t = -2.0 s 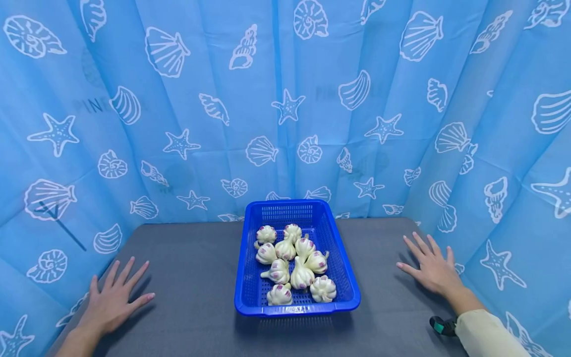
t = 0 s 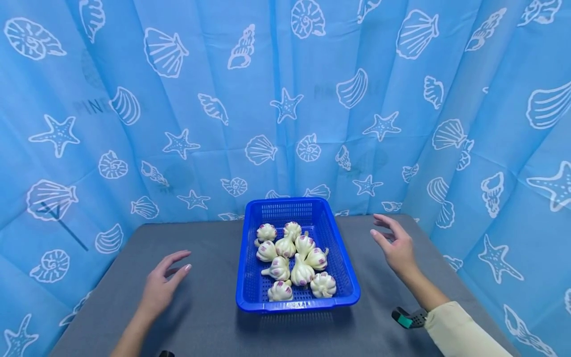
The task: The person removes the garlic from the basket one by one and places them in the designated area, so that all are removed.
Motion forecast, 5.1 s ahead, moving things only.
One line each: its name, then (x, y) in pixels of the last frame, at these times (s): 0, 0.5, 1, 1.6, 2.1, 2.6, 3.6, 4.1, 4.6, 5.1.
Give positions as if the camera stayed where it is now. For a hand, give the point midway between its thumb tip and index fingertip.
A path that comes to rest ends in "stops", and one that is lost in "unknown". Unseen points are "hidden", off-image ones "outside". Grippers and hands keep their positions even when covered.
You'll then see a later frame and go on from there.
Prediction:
white garlic bulb with purple streaks: (285, 248) (285, 248) (285, 248) (285, 248) (285, 248) (285, 248) (284, 247) (283, 247) (286, 241) (291, 234)
left hand: (194, 259) (210, 259) (226, 267) (246, 260) (250, 255) stops
right hand: (379, 223) (365, 215) (342, 203) (315, 202) (301, 211) (291, 223) (289, 243) (287, 249) (288, 240) (294, 233)

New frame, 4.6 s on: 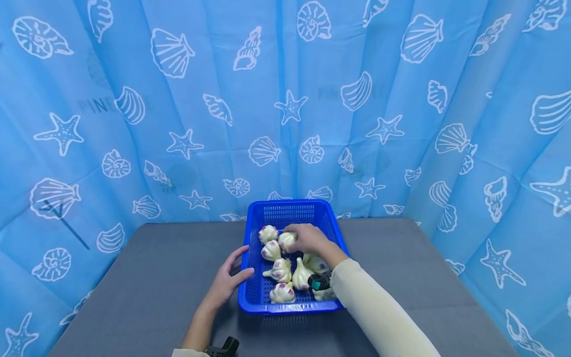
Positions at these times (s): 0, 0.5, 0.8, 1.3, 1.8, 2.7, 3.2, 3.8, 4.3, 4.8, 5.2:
white garlic bulb with purple streaks: (288, 242) (293, 235) (298, 231) (315, 215) (336, 208) (354, 219) (360, 230) (362, 234) (360, 235) (355, 231) (350, 227)
right hand: (290, 241) (296, 235) (301, 232) (319, 218) (339, 210) (359, 219) (365, 229) (368, 234) (370, 236) (367, 232) (364, 231)

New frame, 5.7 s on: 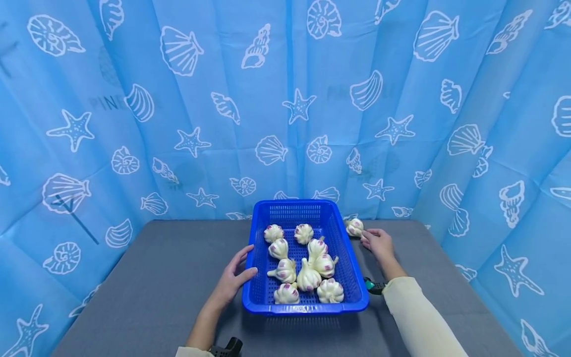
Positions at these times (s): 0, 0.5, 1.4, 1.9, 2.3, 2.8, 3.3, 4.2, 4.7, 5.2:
right hand: (371, 231) (377, 216) (353, 195) (335, 197) (316, 205) (301, 227) (301, 239) (302, 247) (301, 243) (301, 229)

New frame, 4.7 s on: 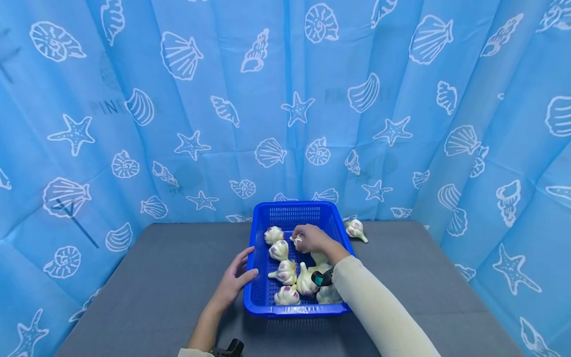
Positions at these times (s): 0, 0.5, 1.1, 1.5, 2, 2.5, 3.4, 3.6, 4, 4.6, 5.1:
white garlic bulb with purple streaks: (300, 241) (301, 233) (309, 222) (316, 217) (331, 215) (351, 219) (372, 237) (378, 239) (388, 238) (388, 241) (386, 236)
right hand: (301, 244) (301, 230) (309, 222) (317, 217) (333, 213) (354, 215) (377, 231) (383, 234) (394, 236) stops

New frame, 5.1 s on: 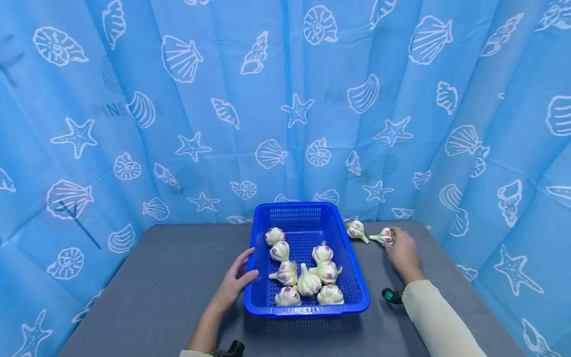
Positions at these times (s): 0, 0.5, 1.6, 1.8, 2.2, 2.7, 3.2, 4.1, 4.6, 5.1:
right hand: (395, 236) (395, 241) (394, 237) (394, 235) (389, 227) (380, 215) (363, 204) (326, 212) (314, 229) (308, 247)

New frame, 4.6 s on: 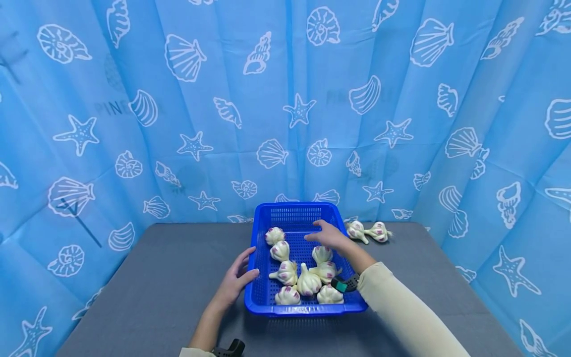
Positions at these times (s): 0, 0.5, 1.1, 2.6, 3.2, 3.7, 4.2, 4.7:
white garlic bulb with purple streaks: (322, 255) (322, 255) (319, 256) (317, 242) (331, 231) (343, 229) (356, 228) (364, 228)
right hand: (315, 229) (308, 247) (313, 255) (324, 239) (340, 229) (354, 226) (367, 224) (375, 225)

